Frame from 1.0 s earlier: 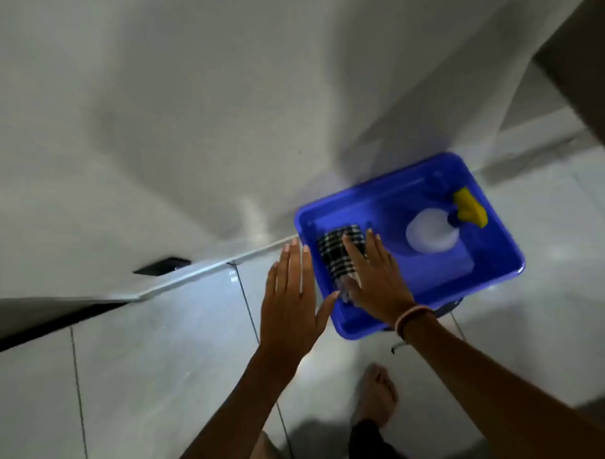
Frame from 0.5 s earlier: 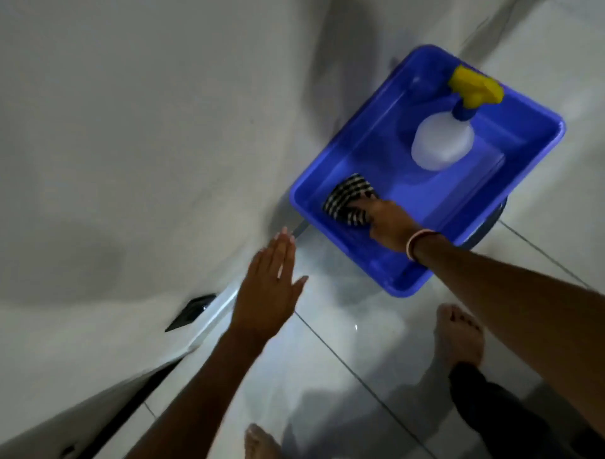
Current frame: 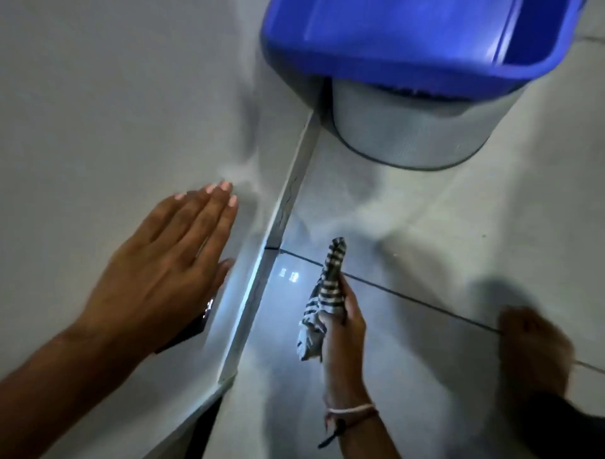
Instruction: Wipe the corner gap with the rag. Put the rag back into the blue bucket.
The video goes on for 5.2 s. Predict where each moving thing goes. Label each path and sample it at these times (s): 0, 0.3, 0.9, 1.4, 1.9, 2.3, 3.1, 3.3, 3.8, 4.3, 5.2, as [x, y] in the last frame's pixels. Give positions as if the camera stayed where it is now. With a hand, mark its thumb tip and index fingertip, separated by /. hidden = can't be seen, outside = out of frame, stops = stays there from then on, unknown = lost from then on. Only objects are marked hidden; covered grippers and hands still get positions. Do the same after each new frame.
black and white checkered rag: [322, 298] [278, 255] [286, 208] [299, 179] [303, 178] [288, 214] [275, 261] [239, 361] [263, 286] [287, 222] [372, 95]
left hand: [221, 244]/[213, 190] [244, 202]/[254, 161] [250, 204]/[262, 153] [258, 207]/[271, 156] [259, 207]/[270, 155] [216, 244]/[205, 201] [195, 313]/[176, 289] [194, 312]/[176, 288] [191, 302]/[179, 280] [191, 297]/[177, 278] [297, 42]/[318, 39]
right hand: [318, 317]/[326, 272] [274, 272]/[283, 245] [277, 209]/[296, 189] [288, 167]/[308, 153] [292, 156]/[304, 148] [283, 194]/[289, 182] [251, 258]/[281, 231] [211, 400]/[234, 337] [230, 312]/[257, 272] [275, 206]/[292, 189] [382, 96]/[342, 78]

